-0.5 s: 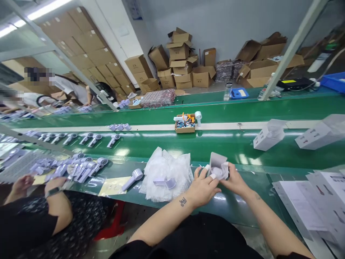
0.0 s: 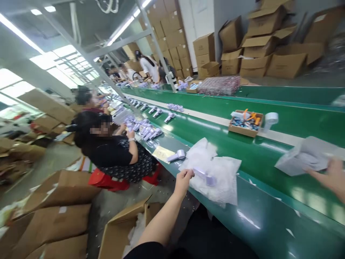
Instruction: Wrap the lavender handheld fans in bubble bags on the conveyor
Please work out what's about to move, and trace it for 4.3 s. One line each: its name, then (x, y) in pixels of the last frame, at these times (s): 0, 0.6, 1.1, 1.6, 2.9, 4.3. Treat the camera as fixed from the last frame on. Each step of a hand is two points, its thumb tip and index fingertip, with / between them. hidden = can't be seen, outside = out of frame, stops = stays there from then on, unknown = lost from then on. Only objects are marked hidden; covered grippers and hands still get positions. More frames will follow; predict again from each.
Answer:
white product box: (333, 186) outside stops
lavender handheld fan: (177, 155) (174, 151) (195, 163) (183, 170) (217, 227) outside
clear bubble bag: hidden hidden (192, 151) (190, 151) (222, 183) outside
left hand: (190, 169)/(193, 174) (175, 159)/(173, 158) (186, 157)/(190, 154) (185, 151)/(185, 153) (213, 199)/(214, 202) outside

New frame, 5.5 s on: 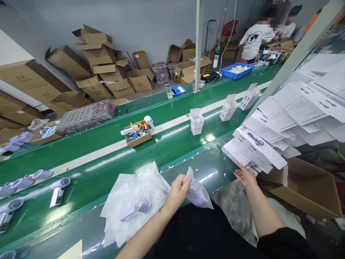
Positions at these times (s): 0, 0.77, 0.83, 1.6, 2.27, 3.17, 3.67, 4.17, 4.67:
lavender handheld fan: (196, 191) (165, 188) (163, 187) (185, 184) (191, 182) (172, 136) (169, 141) (169, 141) hidden
clear bubble bag: (197, 191) (165, 188) (163, 187) (185, 183) (191, 182) (172, 136) (169, 141) (169, 141) hidden
white product box: (237, 153) (187, 192) (185, 192) (192, 191) (191, 181) (166, 139) (139, 161) stops
lavender handheld fan: (136, 209) (136, 209) (136, 209) (136, 209) (136, 209) (136, 209) (145, 211) (142, 208) (160, 215)
left hand: (189, 179)/(188, 186) (160, 173)/(157, 172) (163, 175)/(157, 172) (193, 181)/(190, 180) (196, 188)/(194, 184) (158, 217)/(162, 216) (136, 221)/(133, 214) (134, 233)/(136, 224) (136, 231)/(138, 224)
right hand: (238, 162)/(246, 167) (192, 191)/(192, 177) (190, 190)/(190, 176) (190, 192)/(193, 181) (197, 191)/(195, 177) (180, 139)/(177, 128) (161, 223)/(156, 222) (141, 219)/(141, 209) (148, 223)/(150, 212)

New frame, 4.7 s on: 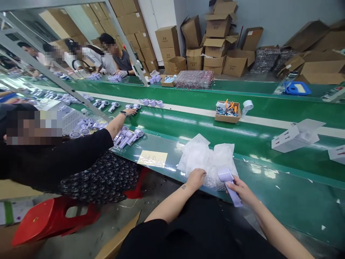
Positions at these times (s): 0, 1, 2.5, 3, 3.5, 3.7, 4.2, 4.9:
lavender handheld fan: (230, 185) (231, 184) (232, 168) (207, 165) (199, 155) stops
clear bubble bag: (208, 176) (219, 155) (232, 171) (205, 173) (198, 158) (196, 156) (199, 156) (198, 153)
pile of bubble bags: (208, 160) (208, 160) (208, 160) (208, 160) (208, 160) (216, 161) (213, 160) (211, 158)
left hand: (206, 177)/(207, 174) (220, 169)/(220, 168) (225, 166)/(222, 167) (204, 161)/(207, 165) (204, 156)/(193, 152) (201, 157)/(191, 153) (222, 168)/(224, 163) (202, 159)/(204, 156)
right hand: (228, 182)/(226, 176) (224, 176)/(225, 172) (244, 171)/(242, 168) (216, 178)/(215, 181) (230, 176)/(242, 169) (226, 172)/(232, 161) (228, 157)/(234, 153) (207, 169)/(211, 157)

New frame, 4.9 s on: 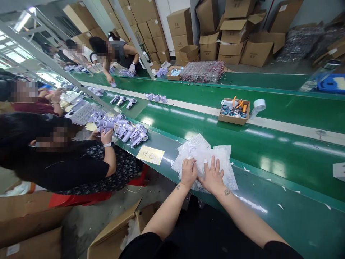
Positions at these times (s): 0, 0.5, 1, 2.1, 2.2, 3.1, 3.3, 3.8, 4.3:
lavender handheld fan: (191, 156) (194, 158) (186, 156) (200, 164) stops
clear bubble bag: (191, 156) (193, 158) (187, 156) (200, 164) stops
clear bubble bag: hidden hidden hidden hidden hidden (233, 189) (241, 193) (262, 197) (239, 200)
left hand: (194, 164)/(197, 161) (197, 176)/(197, 163) (190, 168)/(182, 156) (183, 148)/(183, 146) (183, 147)/(182, 146) (213, 193)/(210, 190) (217, 192)/(214, 198) (257, 204)/(255, 203) (251, 220)/(239, 209)
right hand: (199, 175)/(206, 162) (203, 173)/(196, 169) (207, 169)/(203, 154) (195, 187)/(190, 184) (192, 189)/(186, 186) (260, 184)/(258, 181) (271, 189)/(269, 189) (255, 226)/(258, 220) (241, 205)/(244, 205)

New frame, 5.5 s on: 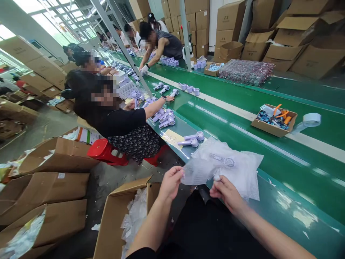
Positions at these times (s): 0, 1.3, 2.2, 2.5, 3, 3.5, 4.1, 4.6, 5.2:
clear bubble bag: (201, 171) (195, 148) (281, 214) outside outside outside outside (334, 195) (317, 209)
lavender handheld fan: (189, 142) (189, 168) outside outside outside outside outside (339, 198) (327, 215)
white product box: hidden hidden hidden hidden hidden hidden outside (308, 214) (312, 231)
left hand: (185, 171)/(183, 171) (186, 155)/(189, 158) outside outside outside outside (340, 207)/(311, 191) (329, 208)/(332, 206) (319, 206)/(312, 204)
right hand: (214, 181)/(214, 181) (191, 170)/(193, 160) (291, 254)/(288, 252) outside unknown

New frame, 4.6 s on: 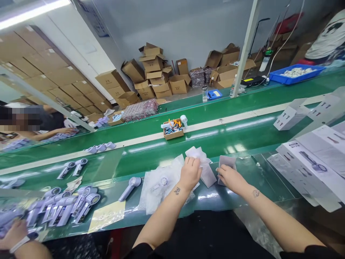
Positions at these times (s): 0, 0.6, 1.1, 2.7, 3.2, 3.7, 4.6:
clear bubble bag: (196, 158) (199, 170) (215, 172) hidden hidden hidden hidden
lavender handheld fan: (196, 158) (201, 170) (215, 172) hidden hidden hidden hidden
lavender handheld fan: (130, 188) (130, 188) (130, 188) (130, 188) (132, 189) (134, 190) (200, 196)
white product box: (208, 173) (210, 182) (214, 180) hidden hidden hidden hidden
flat white product box: (227, 165) (228, 173) stops
left hand: (200, 165)/(199, 163) (194, 170)/(192, 172) (212, 181)/(213, 174) (144, 205)/(145, 209) (130, 197)/(124, 196) (130, 192)/(132, 197) (177, 188)/(176, 188)
right hand: (220, 176)/(216, 173) (216, 173)/(210, 165) (215, 178)/(211, 167) unknown

